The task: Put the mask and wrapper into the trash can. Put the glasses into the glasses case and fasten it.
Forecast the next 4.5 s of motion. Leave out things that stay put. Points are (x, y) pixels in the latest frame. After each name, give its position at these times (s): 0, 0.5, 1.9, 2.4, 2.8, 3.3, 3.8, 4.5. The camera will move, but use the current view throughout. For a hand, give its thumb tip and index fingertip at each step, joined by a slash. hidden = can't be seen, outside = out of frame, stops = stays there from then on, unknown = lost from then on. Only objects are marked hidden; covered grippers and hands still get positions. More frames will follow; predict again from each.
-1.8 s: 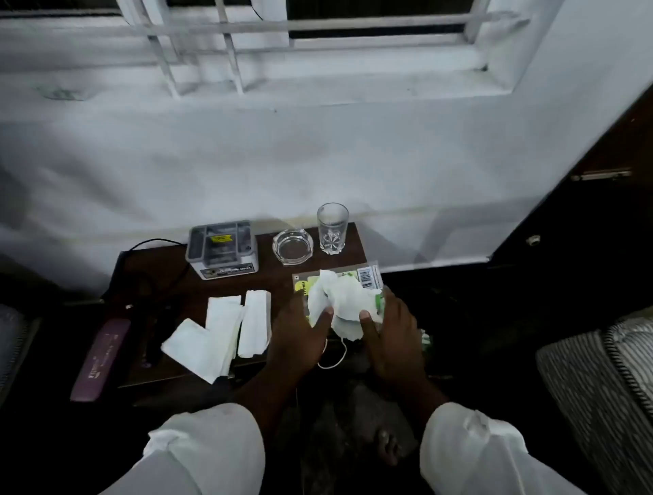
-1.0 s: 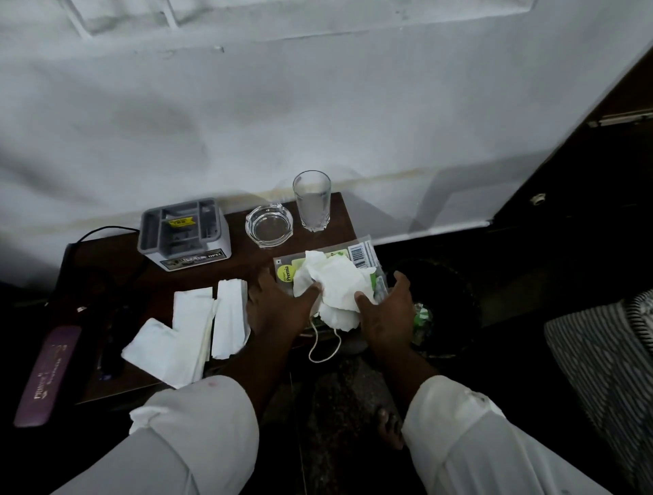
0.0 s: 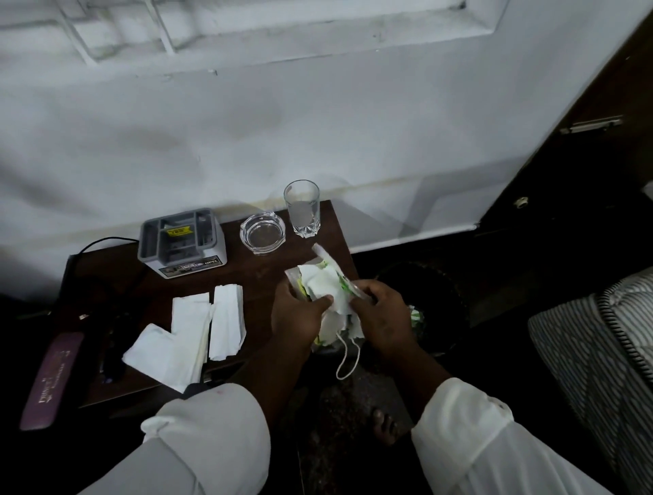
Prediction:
white mask and plastic wrapper bundle: (328, 295) (367, 297) (413, 319) (406, 320) stops
left hand: (334, 299)/(305, 284) (363, 300)/(366, 298) (414, 299)/(408, 311) (412, 299)/(407, 310) (393, 292)/(392, 294) (354, 281)/(351, 277) (284, 261)/(296, 246) outside
right hand: (351, 300)/(347, 291) (355, 314)/(369, 290) (449, 302)/(446, 321) (442, 314)/(433, 328) (441, 306)/(434, 318) (440, 289)/(440, 318) (414, 252)/(409, 271) (203, 158)/(286, 122)

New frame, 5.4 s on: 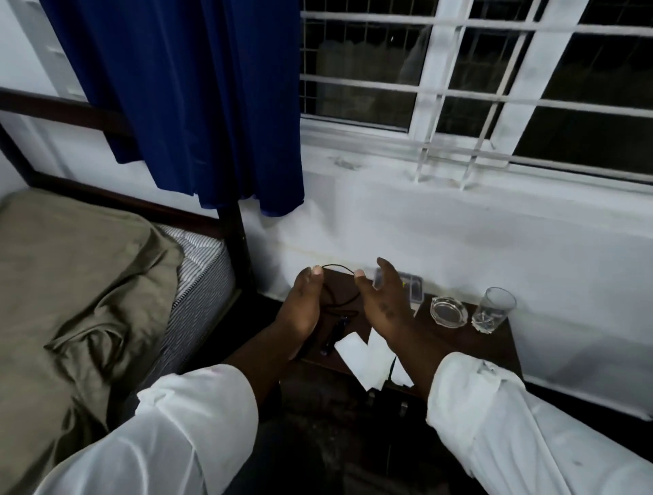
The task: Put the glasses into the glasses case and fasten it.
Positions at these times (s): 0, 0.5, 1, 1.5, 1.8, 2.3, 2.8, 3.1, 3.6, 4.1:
purple glasses case: (306, 327) (306, 327) (303, 326) (309, 317) (339, 312) (419, 317) (501, 331) (520, 340) (506, 342) (427, 334)
left hand: (319, 269)/(333, 284) (305, 315)/(289, 311) (307, 355)/(291, 320) (306, 329)/(293, 319) (330, 315)/(340, 311) (419, 319)/(415, 317) (488, 332)/(487, 323) (487, 338)/(507, 318) (496, 336)/(504, 325) (390, 303)/(387, 327)
right hand: (356, 270)/(378, 257) (321, 303)/(336, 294) (311, 323)/(318, 317) (317, 319)/(321, 313) (351, 309)/(352, 307) (421, 315)/(425, 306) (490, 324)/(495, 320) (514, 327)/(510, 328) (515, 347)/(523, 331) (454, 351)/(462, 324)

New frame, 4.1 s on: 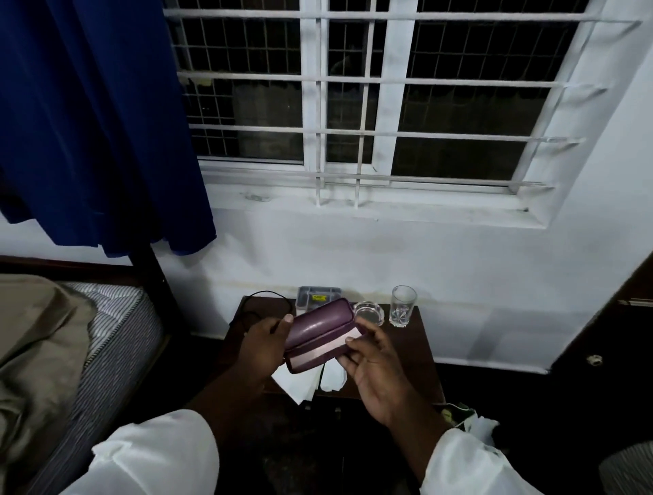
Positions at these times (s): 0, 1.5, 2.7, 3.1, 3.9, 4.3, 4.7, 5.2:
purple glasses case: (321, 335) (221, 371) (211, 373) (237, 342) (315, 253) (356, 215) (382, 201) (382, 216)
blue-framed glasses: (266, 344) (266, 344) (255, 343) (260, 314) (324, 240) (364, 214) (379, 215) (380, 232)
left hand: (290, 314)/(290, 337) (184, 365)/(200, 372) (173, 367)/(193, 379) (199, 332)/(219, 340) (271, 234)/(297, 244) (309, 187)/(334, 202) (330, 172)/(355, 187) (327, 186)/(350, 201)
right hand: (345, 344)/(352, 320) (281, 358)/(277, 344) (268, 333)/(265, 334) (277, 307)/(271, 305) (352, 236)/(344, 234) (399, 209)/(391, 206) (416, 206)/(406, 202) (410, 216)/(405, 202)

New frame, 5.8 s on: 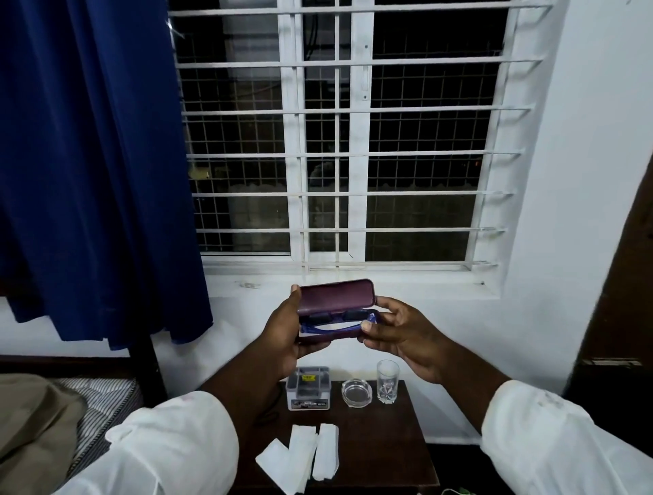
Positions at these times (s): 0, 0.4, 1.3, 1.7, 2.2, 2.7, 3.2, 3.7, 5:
purple glasses case: (337, 310) (334, 316) (335, 328) (331, 324) (326, 325) (325, 330) (321, 333) (326, 337) (328, 343)
blue-framed glasses: (338, 324) (332, 324) (332, 332) (332, 336) (331, 336) (326, 338) (327, 342) (326, 345) hidden
left hand: (297, 287)/(319, 303) (302, 299)/(322, 308) (331, 332)/(323, 318) (305, 303)/(317, 313) (292, 309)/(306, 318) (293, 313)/(308, 323) (293, 317)/(307, 329) (296, 319)/(310, 331) (298, 311)/(317, 331)
right hand: (361, 326)/(361, 302) (360, 321)/(357, 313) (365, 315)/(358, 319) (351, 339)/(354, 320) (349, 330)/(347, 322) (359, 340)/(361, 335) (344, 344)/(355, 338) (342, 350)/(345, 339) (364, 315)/(353, 328)

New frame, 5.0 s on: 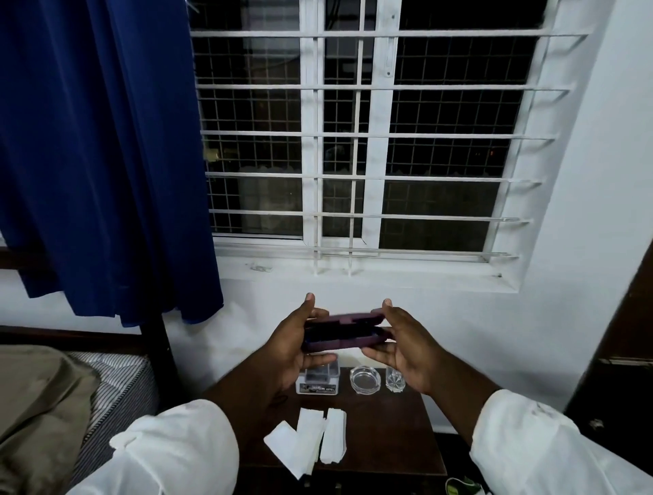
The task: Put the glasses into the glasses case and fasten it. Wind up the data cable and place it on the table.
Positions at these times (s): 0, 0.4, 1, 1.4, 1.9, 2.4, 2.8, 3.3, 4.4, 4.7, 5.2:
purple glasses case: (345, 332) (345, 337) (316, 342) (286, 361) (243, 401) (230, 437) (229, 435) (233, 428) stops
black data cable: hidden hidden hidden hidden (249, 373) (249, 373) (249, 373) (249, 373) (258, 371) (255, 362) (260, 326)
left hand: (314, 297)/(333, 318) (331, 327)/(327, 325) (307, 339)/(299, 333) (264, 360)/(269, 360) (223, 425)/(222, 420) (220, 466)/(212, 466) (219, 462)/(213, 462) (216, 446)/(203, 457) (240, 392)/(246, 388) (243, 377)/(247, 373) (251, 332)/(257, 318)
right hand: (383, 305)/(370, 317) (365, 324)/(366, 322) (337, 331)/(339, 326) (307, 345)/(312, 339) (261, 383)/(264, 379) (241, 421)/(247, 414) (241, 419)/(246, 412) (247, 407)/(249, 406) (263, 393)/(262, 391) (264, 376)/(263, 374) (274, 339)/(272, 339)

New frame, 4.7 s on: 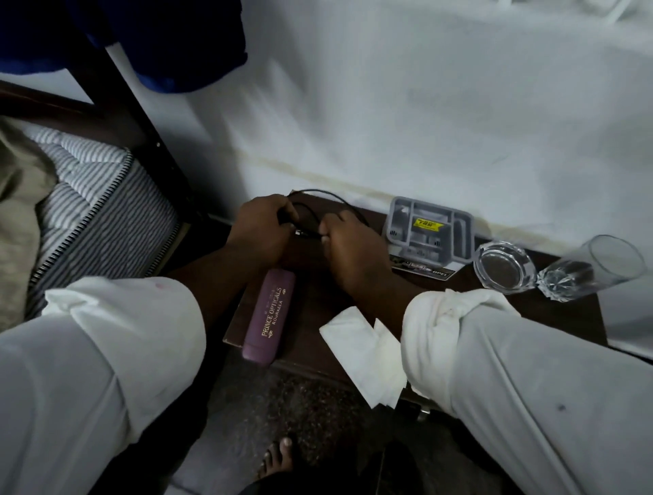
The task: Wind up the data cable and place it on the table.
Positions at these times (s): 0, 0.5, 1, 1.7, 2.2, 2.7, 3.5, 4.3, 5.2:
black data cable: (315, 213) (354, 138) hidden hidden hidden hidden hidden hidden hidden
left hand: (289, 228)/(296, 221) (315, 151)/(336, 109) unknown
right hand: (327, 235)/(325, 231) (381, 186)/(373, 183) unknown

